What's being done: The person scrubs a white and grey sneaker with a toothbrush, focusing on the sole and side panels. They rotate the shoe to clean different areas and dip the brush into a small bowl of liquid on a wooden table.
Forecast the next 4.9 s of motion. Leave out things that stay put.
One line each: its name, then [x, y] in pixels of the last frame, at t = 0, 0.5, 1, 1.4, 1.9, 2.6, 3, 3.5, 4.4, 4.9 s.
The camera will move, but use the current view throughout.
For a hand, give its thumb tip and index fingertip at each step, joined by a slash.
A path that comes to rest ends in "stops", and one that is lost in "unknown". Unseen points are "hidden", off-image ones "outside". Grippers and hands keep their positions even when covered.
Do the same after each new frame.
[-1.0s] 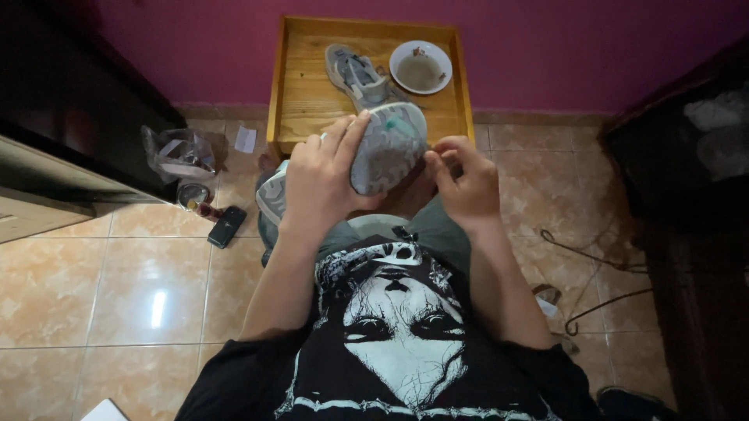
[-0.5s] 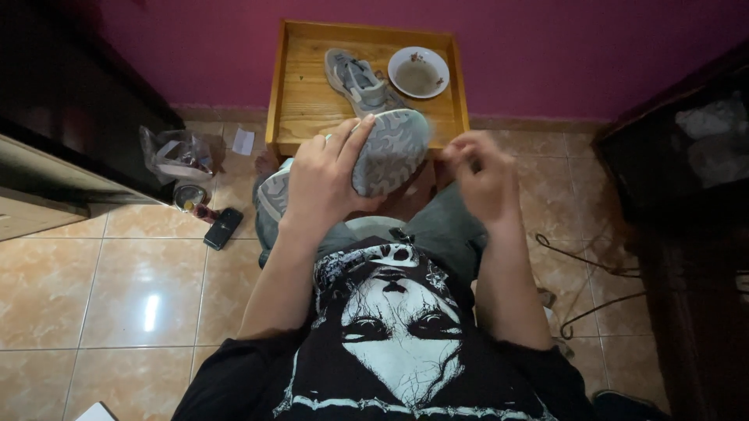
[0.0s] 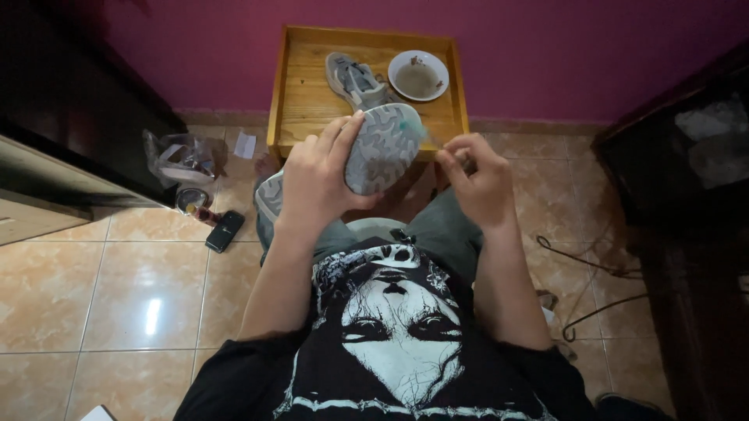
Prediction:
white and grey sneaker: [355, 161] [357, 162] [359, 164] [358, 163] [356, 158] [360, 158] [370, 173] [376, 174] [308, 116] [317, 119]
toothbrush with green bristles: [432, 141] [447, 136] [412, 170] [413, 156] [412, 176] [422, 147] [413, 173] [405, 200] [390, 172] [391, 151]
left hand: [380, 195]/[361, 112] [387, 198]/[365, 116] [389, 196]/[366, 116] [382, 195]/[361, 113] [380, 191]/[345, 106] [384, 197]/[343, 107] [383, 193]/[356, 112] [362, 162]/[358, 113] [329, 149]/[238, 142] [328, 135]/[255, 139]
right hand: [442, 151]/[448, 153] [452, 146]/[460, 146] [416, 166]/[421, 164] [423, 162]/[428, 162] [426, 182]/[424, 178] [432, 159]/[438, 155] [428, 175]/[429, 171] [418, 201]/[418, 197] [404, 173]/[403, 169] [395, 162]/[399, 157]

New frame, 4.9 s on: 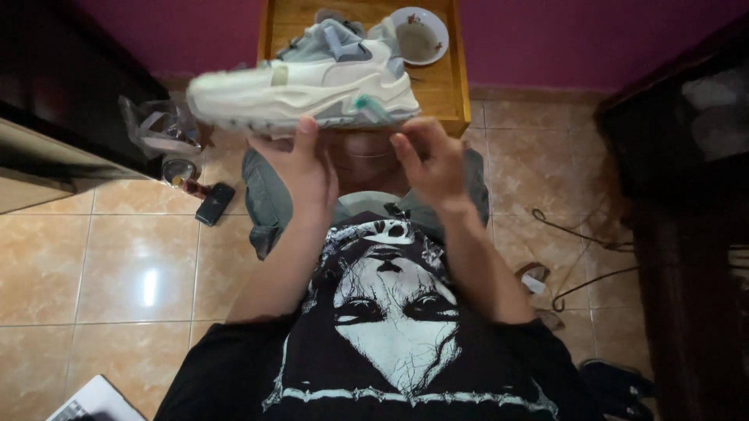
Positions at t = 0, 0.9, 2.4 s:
white and grey sneaker: [307, 85] [308, 89] [522, 75]
toothbrush with green bristles: [389, 122] [404, 111] [593, 157]
left hand: [319, 104]/[238, 107] [319, 105]/[243, 109] [532, 98]/[443, 77]
right hand: [392, 134]/[397, 129] [398, 141]/[404, 140] [583, 167]/[573, 170]

